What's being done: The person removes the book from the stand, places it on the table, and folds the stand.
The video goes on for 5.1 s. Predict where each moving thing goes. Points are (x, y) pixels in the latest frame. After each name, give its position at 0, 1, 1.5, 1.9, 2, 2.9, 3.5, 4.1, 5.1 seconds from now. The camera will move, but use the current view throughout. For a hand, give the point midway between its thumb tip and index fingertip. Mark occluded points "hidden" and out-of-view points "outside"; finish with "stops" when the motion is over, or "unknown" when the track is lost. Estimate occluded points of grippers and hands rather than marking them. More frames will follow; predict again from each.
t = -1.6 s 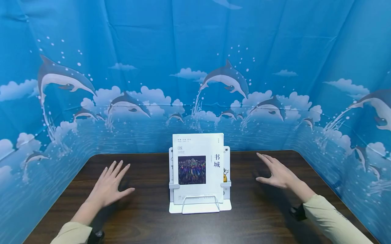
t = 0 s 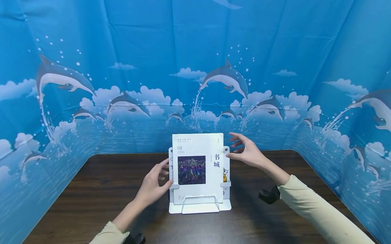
white book with dark cover picture: (198, 169) (198, 169) (198, 169) (198, 169) (198, 169) (199, 169) (197, 169) (192, 169) (193, 162)
left hand: (167, 170) (170, 169) (170, 169) (170, 170) (170, 170) (171, 169) (169, 168) (165, 167) (166, 161)
right hand: (224, 143) (217, 143) (218, 143) (218, 144) (218, 146) (217, 158) (215, 157) (210, 157) (212, 150)

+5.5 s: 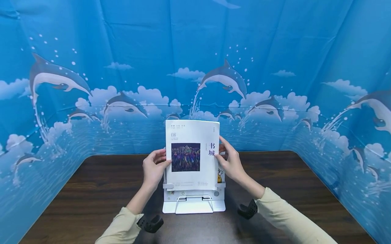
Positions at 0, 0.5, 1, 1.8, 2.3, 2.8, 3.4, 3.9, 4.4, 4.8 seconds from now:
white book with dark cover picture: (192, 157) (194, 147) (198, 151) (216, 162) (229, 170) (240, 173) (254, 180) (261, 188) (263, 194) (263, 197)
left hand: (164, 156) (164, 147) (168, 151) (185, 161) (199, 167) (210, 171) (224, 177) (232, 187) (233, 193) (234, 197)
right hand: (212, 145) (215, 138) (219, 140) (234, 147) (245, 153) (255, 156) (268, 163) (272, 172) (272, 178) (272, 182)

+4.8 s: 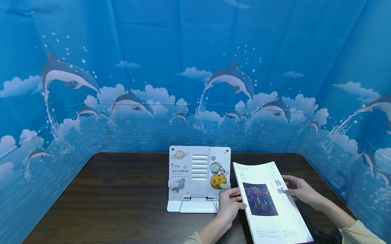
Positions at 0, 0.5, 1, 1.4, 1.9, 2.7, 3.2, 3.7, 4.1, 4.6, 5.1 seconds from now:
left hand: (239, 198) (240, 202) (239, 205) (240, 204) (241, 206) (240, 208) unknown
right hand: (277, 184) (278, 188) (276, 190) (277, 192) (280, 195) (280, 196) (281, 197) (280, 195) (279, 187) (270, 181) (253, 173)

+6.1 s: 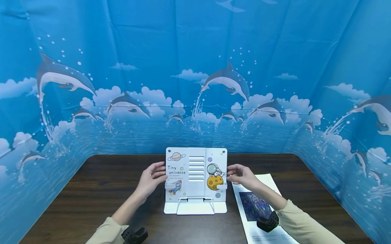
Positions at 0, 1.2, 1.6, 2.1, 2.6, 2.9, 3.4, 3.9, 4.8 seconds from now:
left hand: (161, 169) (162, 171) (160, 175) (159, 182) (159, 187) (160, 189) (163, 195) (162, 193) (159, 170)
right hand: (224, 173) (221, 173) (220, 171) (216, 168) (214, 167) (214, 166) (212, 164) (212, 164) (210, 194)

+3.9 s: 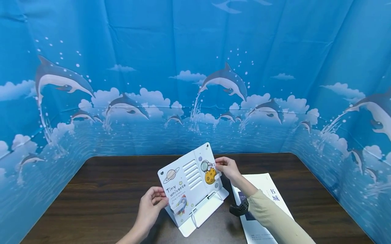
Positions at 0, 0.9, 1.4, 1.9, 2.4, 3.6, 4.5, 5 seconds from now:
left hand: (161, 193) (158, 170) (158, 171) (158, 172) (158, 172) (163, 184) (176, 187) (178, 187)
right hand: (211, 164) (209, 194) (202, 204) (199, 202) (198, 202) (200, 196) (204, 190) (204, 189)

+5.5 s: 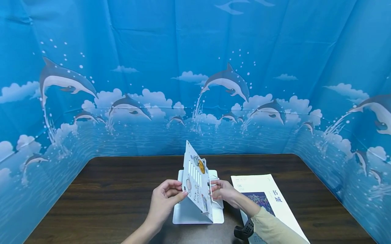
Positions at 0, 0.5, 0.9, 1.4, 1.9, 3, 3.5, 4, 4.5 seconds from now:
right hand: (206, 189) (206, 189) (206, 189) (206, 178) (189, 181) (184, 186) (185, 187) (192, 185) (201, 184)

